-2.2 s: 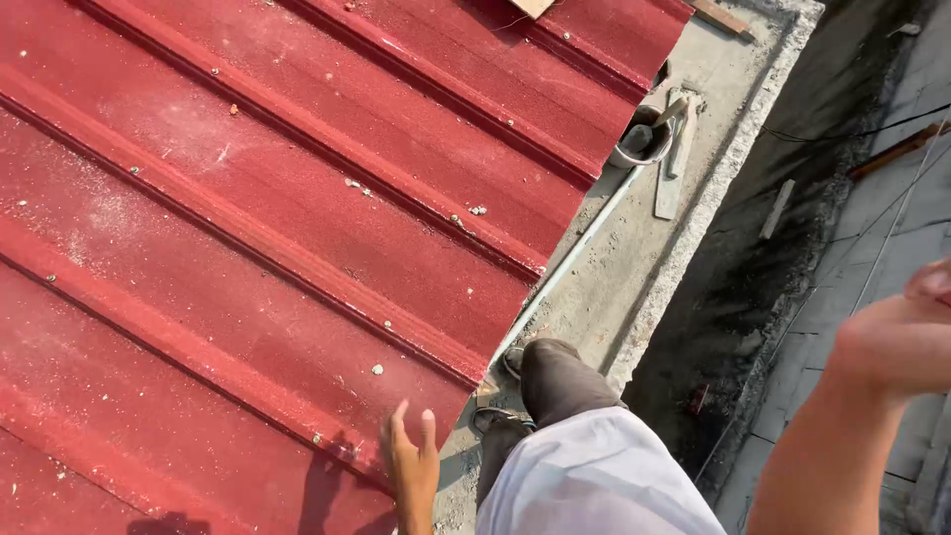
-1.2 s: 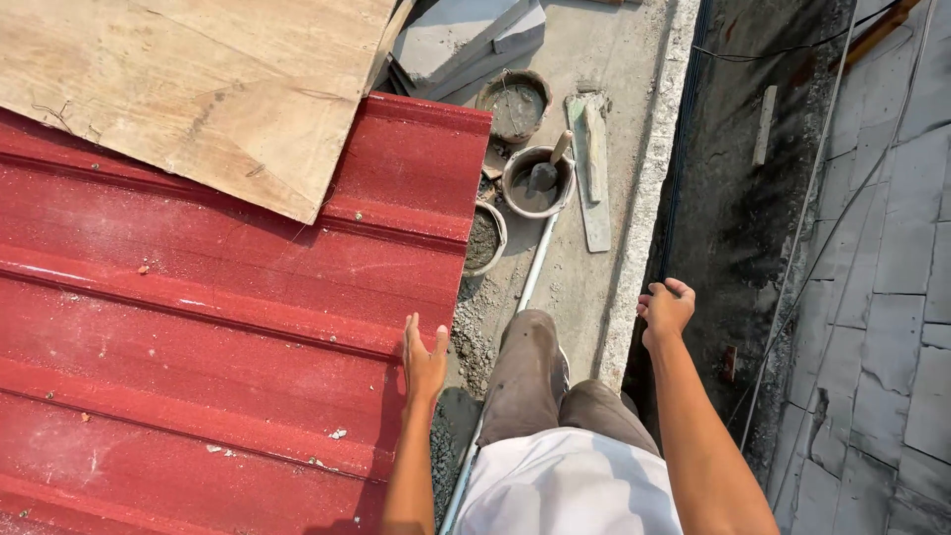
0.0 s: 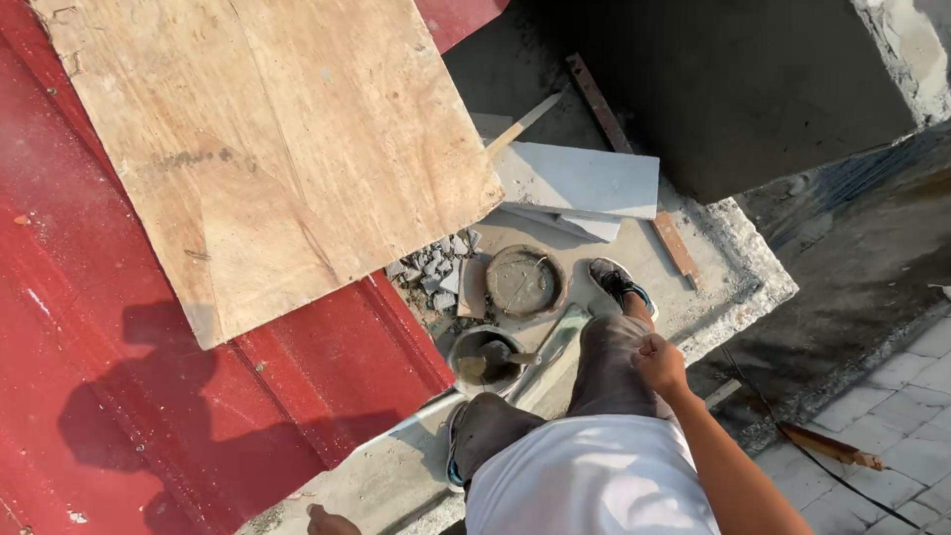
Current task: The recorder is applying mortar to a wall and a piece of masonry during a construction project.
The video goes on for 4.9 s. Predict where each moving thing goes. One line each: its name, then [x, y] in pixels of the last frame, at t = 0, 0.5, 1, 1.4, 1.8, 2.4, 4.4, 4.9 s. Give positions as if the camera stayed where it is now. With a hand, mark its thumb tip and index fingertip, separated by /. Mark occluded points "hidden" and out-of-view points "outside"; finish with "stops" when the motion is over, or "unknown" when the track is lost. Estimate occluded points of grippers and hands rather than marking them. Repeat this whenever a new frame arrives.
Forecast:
left hand: [316, 485]/[319, 486] [545, 445]/[558, 455] [598, 333]/[609, 335] [554, 276]/[527, 277] [555, 278]/[550, 288] [565, 259]/[549, 261] unknown
right hand: [635, 355]/[641, 348] [694, 221]/[691, 219] [670, 207]/[674, 200] [625, 186]/[633, 156] [597, 178]/[595, 156] [610, 188]/[605, 159] unknown

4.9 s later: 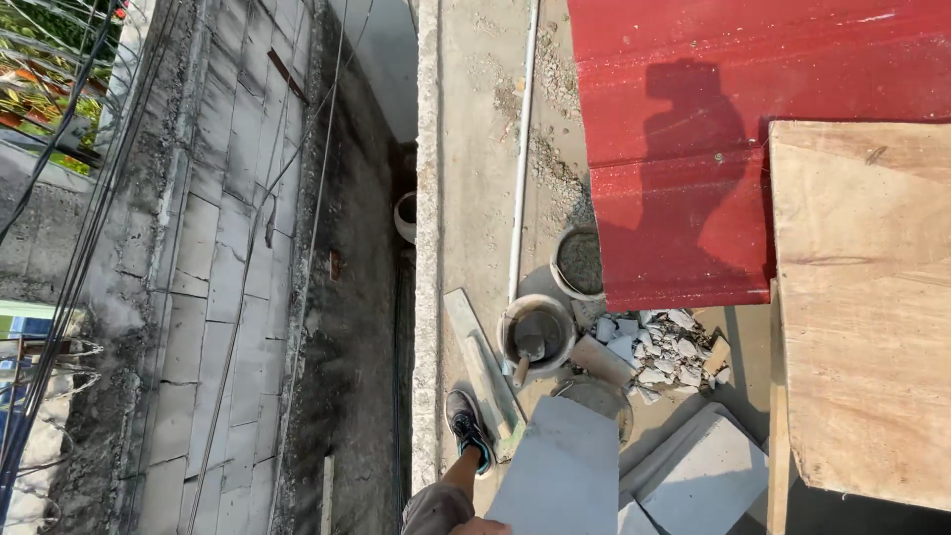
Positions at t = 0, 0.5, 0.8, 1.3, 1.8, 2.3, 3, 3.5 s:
light gray concrete block: hidden [465, 349] [416, 258] [459, 70] outside outside outside outside

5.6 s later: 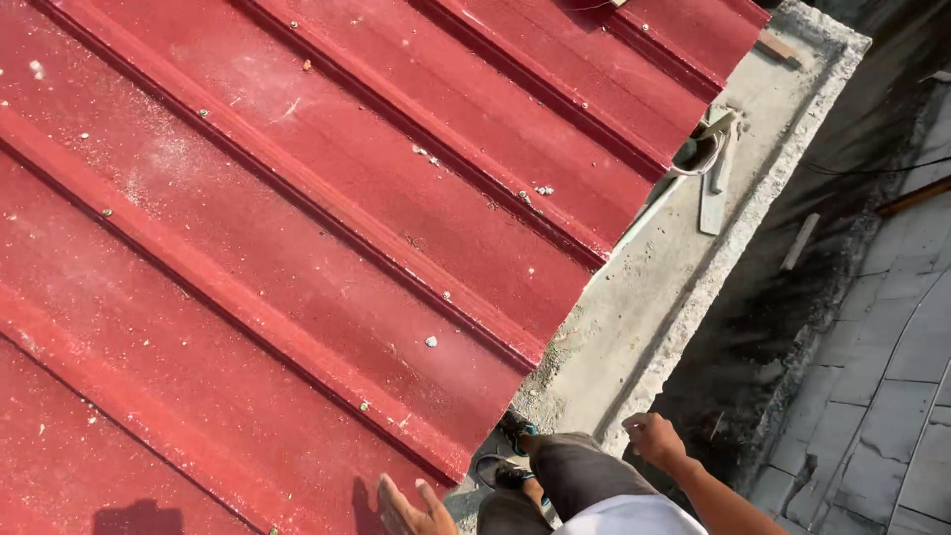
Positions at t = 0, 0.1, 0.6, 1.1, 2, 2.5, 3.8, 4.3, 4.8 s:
mortar-crusted bucket of wet mortar: hidden hidden [690, 82] [690, 82] [690, 82] [690, 82] [686, 83] [747, 78] [793, 80]
pale cement-stained bucket: [698, 152] [698, 152] [698, 152] [698, 152] [698, 152] [698, 152] [695, 140] [772, 103] [883, 104]
wooden-handled trowel: [712, 129] [712, 129] [712, 129] [712, 129] [712, 129] [712, 129] [696, 139] [768, 87] [890, 80]
left hand: [420, 475]/[386, 469] [429, 460]/[397, 456] [629, 231]/[594, 211] [741, 117]/[711, 94] [742, 90]/[714, 107] [816, 60]/[808, 66] [719, 146]/[719, 140] [771, 116]/[765, 113] [865, 112]/[865, 103]
right hand: [627, 428]/[624, 425] [640, 426]/[634, 424] [762, 316]/[766, 314] [859, 145]/[852, 147] outside/[826, 0] outside [725, 67]/[718, 66] [764, 62]/[767, 62] [830, 48]/[830, 47]

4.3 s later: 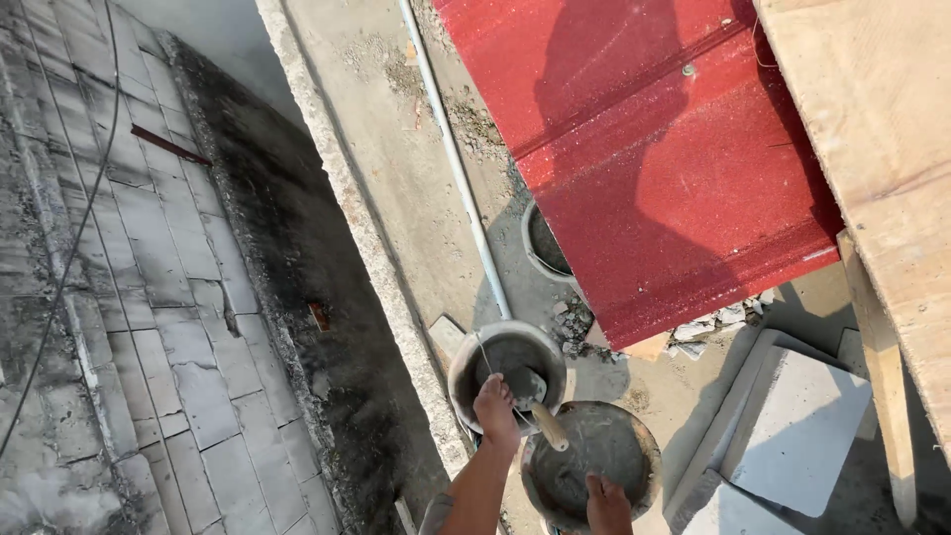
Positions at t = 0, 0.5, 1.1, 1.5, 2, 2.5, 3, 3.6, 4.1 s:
mortar-crusted bucket of wet mortar: [590, 465] [517, 414] [370, 219] [326, 57] outside outside outside outside outside
pale cement-stained bucket: [507, 377] [346, 329] [153, 59] outside outside outside outside outside outside
wooden-handled trowel: [538, 409] [388, 407] hidden hidden hidden hidden outside outside outside
left hand: [494, 375]/[503, 374] [358, 309]/[374, 328] [162, 13]/[184, 23] outside outside outside outside outside outside
right hand: [590, 469]/[590, 483] [511, 422]/[518, 440] [280, 159]/[299, 175] [245, 9]/[262, 8] outside outside outside outside outside

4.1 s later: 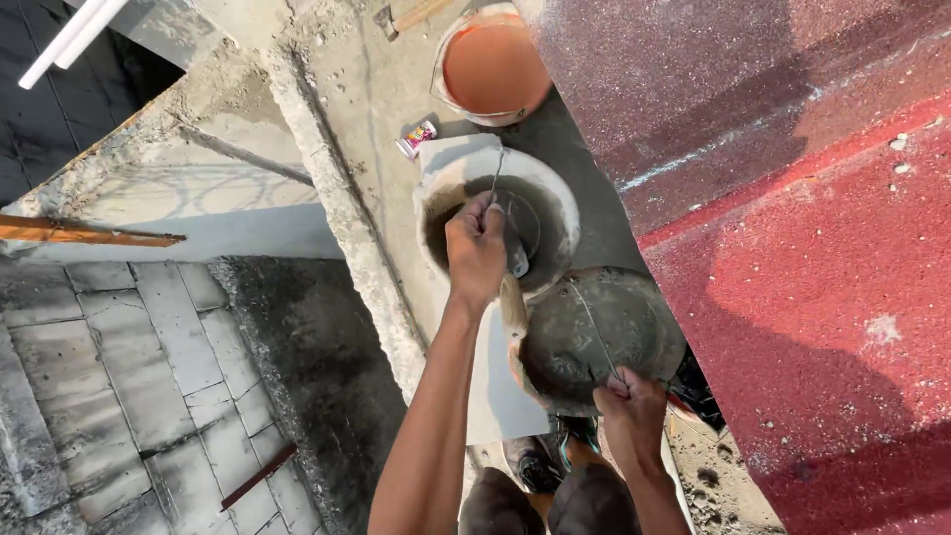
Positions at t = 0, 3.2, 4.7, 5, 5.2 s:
mortar-crusted bucket of wet mortar: [597, 340] [300, 57] outside [313, 36] [319, 41]
pale cement-stained bucket: [499, 223] [590, 144] stops
wooden-handled trowel: [511, 279] [615, 180] stops
left hand: [494, 205]/[504, 198] [311, 19]/[338, 35] [241, 13]/[259, 27] [243, 55]/[255, 63] [247, 65]/[263, 71]

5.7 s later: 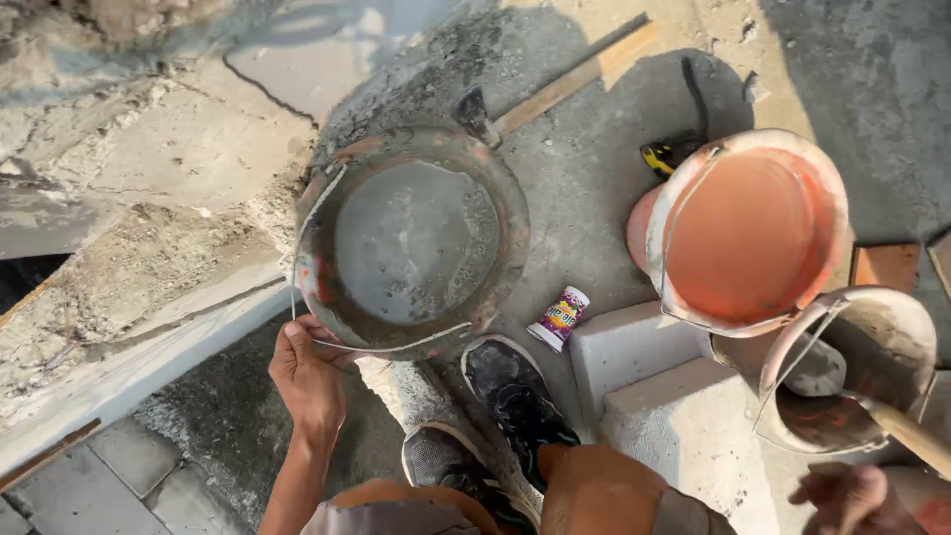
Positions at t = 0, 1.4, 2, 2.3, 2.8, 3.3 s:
light gray concrete block: [698, 453] [701, 516] [761, 447] [759, 434] outside outside
mortar-crusted bucket of wet mortar: [412, 242] [391, 238] [406, 226] [406, 235] [359, 235] [363, 233]
left hand: [288, 325]/[320, 322] [253, 287]/[286, 296] [258, 277]/[293, 285] [258, 285]/[295, 291] [236, 296]/[264, 300] [233, 291]/[261, 296]

